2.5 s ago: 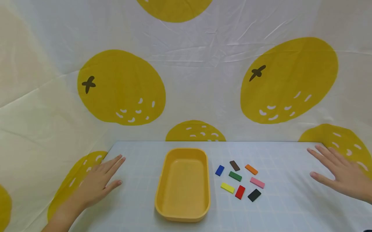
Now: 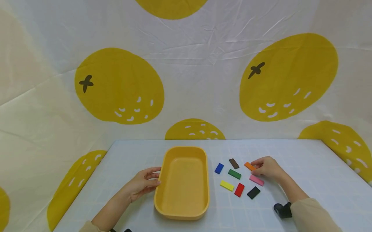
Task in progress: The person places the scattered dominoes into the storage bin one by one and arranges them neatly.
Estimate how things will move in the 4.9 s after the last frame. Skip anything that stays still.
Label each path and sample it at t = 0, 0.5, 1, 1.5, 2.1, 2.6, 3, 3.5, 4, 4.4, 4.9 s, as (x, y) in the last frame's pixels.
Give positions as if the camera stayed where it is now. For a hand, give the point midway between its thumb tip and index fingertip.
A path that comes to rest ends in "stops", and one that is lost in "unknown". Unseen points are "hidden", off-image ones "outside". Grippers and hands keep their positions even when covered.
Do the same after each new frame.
orange domino: (250, 166) (248, 163) (244, 158) (235, 152) (227, 148) (218, 145) (210, 144) (198, 141) (187, 146) (181, 150) (175, 158)
right hand: (252, 170) (250, 167) (246, 162) (237, 155) (229, 150) (220, 148) (212, 146) (199, 145) (189, 149) (182, 152) (176, 160)

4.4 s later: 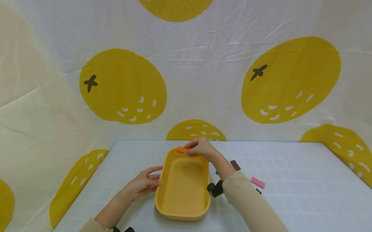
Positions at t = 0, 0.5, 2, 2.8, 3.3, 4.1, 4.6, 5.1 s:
orange domino: (183, 150) (176, 158) (177, 168) stops
right hand: (184, 153) (178, 160) (179, 161) (189, 151) (196, 154) (224, 160) (244, 165) (262, 176)

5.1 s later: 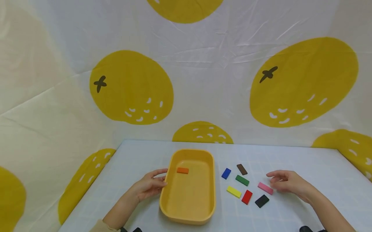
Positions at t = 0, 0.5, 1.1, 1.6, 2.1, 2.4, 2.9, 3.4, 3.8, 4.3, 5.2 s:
pink domino: (266, 188) (266, 188) (265, 188) (263, 186) (262, 176) (260, 172) (254, 162) (242, 156) (232, 156) (222, 154) (199, 152)
right hand: (270, 182) (272, 190) (268, 191) (266, 189) (264, 180) (262, 175) (255, 165) (243, 158) (233, 158) (223, 157) (199, 155)

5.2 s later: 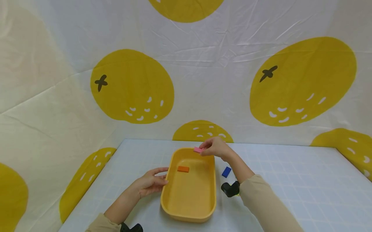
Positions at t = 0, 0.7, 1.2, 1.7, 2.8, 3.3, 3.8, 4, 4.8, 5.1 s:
pink domino: (199, 150) (190, 155) (187, 157) (186, 161) (186, 164) stops
right hand: (200, 153) (190, 158) (188, 160) (186, 165) (187, 163) (194, 149) (213, 144) (224, 146) (250, 165) (260, 177)

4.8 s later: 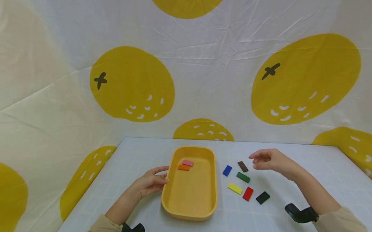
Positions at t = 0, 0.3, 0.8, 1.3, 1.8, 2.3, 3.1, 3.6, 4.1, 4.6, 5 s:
black domino: (263, 198) (263, 198) (263, 198) (263, 198) (262, 200) (262, 195) (247, 175) (230, 162) (212, 157) (195, 159) (186, 161)
right hand: (252, 164) (261, 175) (268, 192) (266, 198) (267, 201) (267, 197) (250, 177) (233, 165) (215, 160) (198, 162) (188, 165)

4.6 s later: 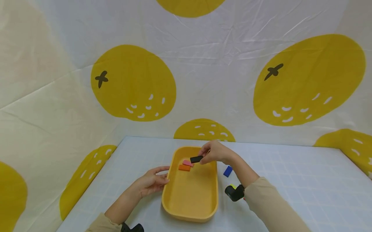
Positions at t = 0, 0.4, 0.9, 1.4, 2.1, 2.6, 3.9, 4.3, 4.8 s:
black domino: (196, 159) (187, 161) (183, 168) (181, 175) stops
right hand: (199, 162) (189, 165) (185, 171) (183, 177) (185, 173) (196, 156) (245, 163) (249, 169) (244, 169)

